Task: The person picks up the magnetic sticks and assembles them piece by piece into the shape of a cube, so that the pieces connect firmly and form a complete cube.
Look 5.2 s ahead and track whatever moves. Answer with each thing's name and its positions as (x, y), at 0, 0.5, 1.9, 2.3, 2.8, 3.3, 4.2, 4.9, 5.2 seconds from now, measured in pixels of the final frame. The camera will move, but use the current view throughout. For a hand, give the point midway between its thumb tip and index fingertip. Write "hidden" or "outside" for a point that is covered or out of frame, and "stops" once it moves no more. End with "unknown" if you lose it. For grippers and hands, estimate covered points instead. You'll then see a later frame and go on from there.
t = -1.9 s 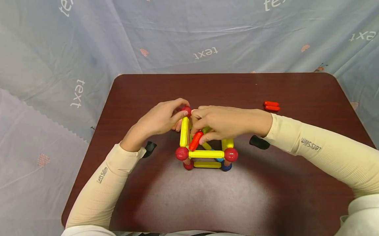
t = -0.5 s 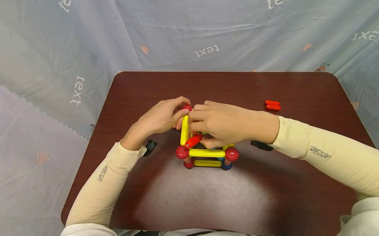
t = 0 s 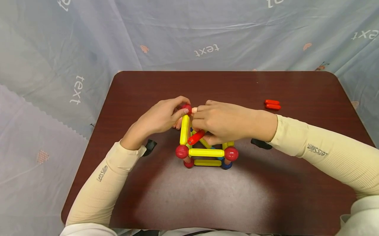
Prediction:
magnetic stick cube frame: (207, 137) (207, 137) (208, 136) (208, 136) (209, 136) (209, 136) (211, 130) (215, 122) (214, 122)
short red magnetic stick: (196, 138) (195, 126) (194, 141) (195, 141) (196, 141) (197, 140) (200, 132) (205, 123) (205, 123)
lime green magnetic stick: (209, 127) (212, 121) hidden hidden hidden (214, 124) (218, 117) (220, 107) (220, 107)
left hand: (182, 110) (182, 110) (181, 110) (182, 111) (183, 111) (182, 111) (189, 103) (171, 108) (168, 116)
right hand: (196, 134) (193, 125) (184, 144) (187, 146) (191, 143) (197, 123) (222, 105) (221, 95) (221, 95)

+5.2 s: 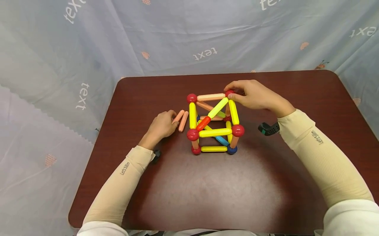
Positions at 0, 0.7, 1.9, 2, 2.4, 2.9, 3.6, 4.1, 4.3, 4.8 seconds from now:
long peach magnetic stick: (178, 118) (179, 128) (225, 144) (225, 143) (224, 141) stops
short red magnetic stick: hidden hidden hidden hidden hidden hidden hidden (271, 107) (272, 110) (261, 104)
left hand: (169, 119) (170, 131) (213, 149) (213, 148) (212, 144) (212, 151) (191, 136) stops
right hand: (218, 96) (218, 95) (218, 95) (218, 95) (218, 95) (219, 95) (241, 98) (262, 108) (262, 112) (248, 107)

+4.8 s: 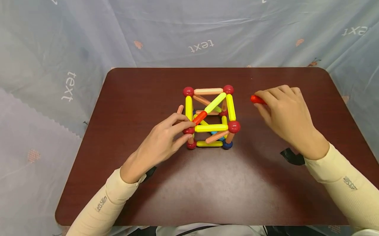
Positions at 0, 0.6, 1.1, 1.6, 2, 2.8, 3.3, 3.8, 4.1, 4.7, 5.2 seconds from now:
magnetic stick cube frame: (210, 117) (210, 118) (209, 118) (210, 117) (210, 117) (211, 117) (210, 115) (209, 111) (208, 107) (209, 105) (208, 102)
short red magnetic stick: (200, 118) (200, 118) (200, 118) (200, 118) (200, 118) (202, 117) (201, 115) (200, 110) (199, 105) (200, 102) (197, 98)
lime green magnetic stick: (216, 103) (216, 103) (216, 103) (216, 103) (216, 103) (216, 101) (216, 100) (215, 95) (214, 91) (214, 88) (214, 87)
long peach magnetic stick: (217, 137) (217, 137) (217, 137) (221, 134) (221, 134) (223, 132) (224, 130) (223, 122) (222, 118) (223, 116) (214, 115)
short red magnetic stick: (258, 100) hidden hidden hidden hidden hidden hidden hidden hidden hidden (195, 122)
left hand: (186, 133) (185, 133) (184, 132) (184, 133) (184, 133) (187, 131) (186, 130) (185, 124) (185, 118) (186, 116) (183, 108)
right hand: (245, 102) (189, 151) (187, 149) (191, 145) (192, 144) (192, 139) (193, 137) (192, 133) (193, 128) (193, 124) (195, 121)

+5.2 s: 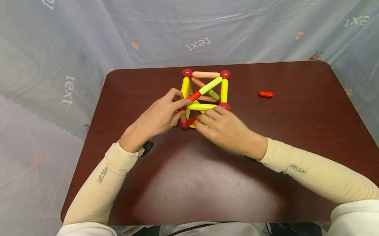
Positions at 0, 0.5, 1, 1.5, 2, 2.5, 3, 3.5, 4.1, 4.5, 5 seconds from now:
magnetic stick cube frame: (205, 100) (206, 98) (210, 94) (207, 94) (200, 92) stops
short red magnetic stick: (194, 97) (194, 91) (197, 80) (193, 79) (190, 74) stops
long peach magnetic stick: (211, 113) (202, 112) (194, 103) hidden hidden hidden hidden hidden hidden hidden hidden
long peach magnetic stick: (176, 123) (176, 123) (176, 123) (176, 123) (176, 123) (176, 123) hidden hidden hidden (195, 110) (196, 112)
short red magnetic stick: (192, 121) (189, 114) (189, 99) hidden hidden hidden hidden hidden hidden hidden hidden
left hand: (180, 107) (176, 97) (180, 81) (192, 107) (178, 101) stops
right hand: (192, 120) (221, 81) (226, 93) (221, 96) (209, 101) (170, 128) (161, 122) (163, 128) (186, 114) (192, 114) (189, 114)

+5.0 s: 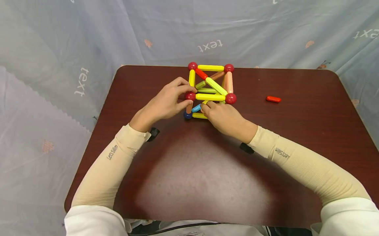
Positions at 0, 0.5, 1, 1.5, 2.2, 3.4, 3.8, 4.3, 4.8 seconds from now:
short red magnetic stick: (274, 99) (274, 99) (274, 99) (274, 99) (247, 100) (198, 106) (207, 110) (197, 109) (193, 103)
right hand: (197, 113) (198, 111) (202, 114) (264, 97) (238, 103) (193, 108) (201, 112) (189, 110) (189, 108)

